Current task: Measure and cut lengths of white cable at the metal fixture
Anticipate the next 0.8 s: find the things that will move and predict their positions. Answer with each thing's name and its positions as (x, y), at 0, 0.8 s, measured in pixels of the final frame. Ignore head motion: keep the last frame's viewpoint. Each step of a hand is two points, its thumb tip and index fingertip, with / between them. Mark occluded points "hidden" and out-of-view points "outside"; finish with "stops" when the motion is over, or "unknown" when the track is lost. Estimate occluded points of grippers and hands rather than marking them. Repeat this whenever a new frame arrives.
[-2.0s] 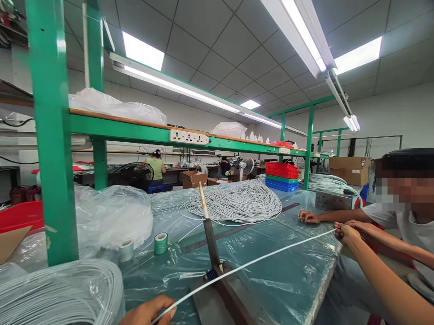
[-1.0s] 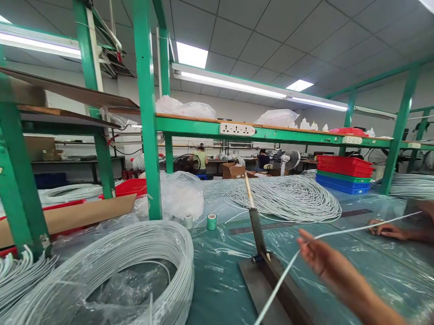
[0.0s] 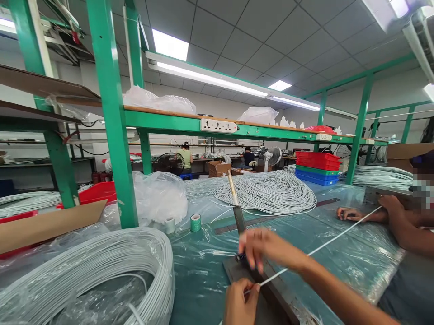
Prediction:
cutter blade lever with wooden handle: (238, 211) (246, 209)

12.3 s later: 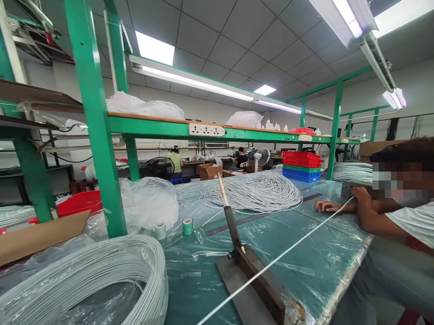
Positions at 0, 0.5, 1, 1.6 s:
white cable strand: hidden (298, 263) (290, 244) (269, 258)

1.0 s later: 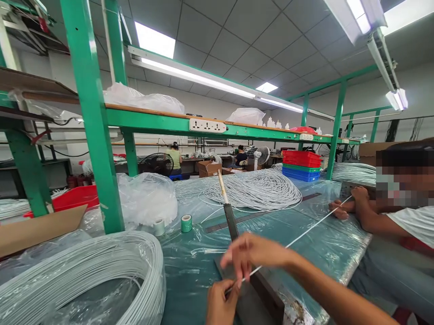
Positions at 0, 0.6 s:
white cable strand: (292, 244) (269, 258)
left hand: (243, 279)/(241, 302) (238, 279)/(237, 289)
right hand: (229, 258)/(222, 269) (221, 176)/(218, 188)

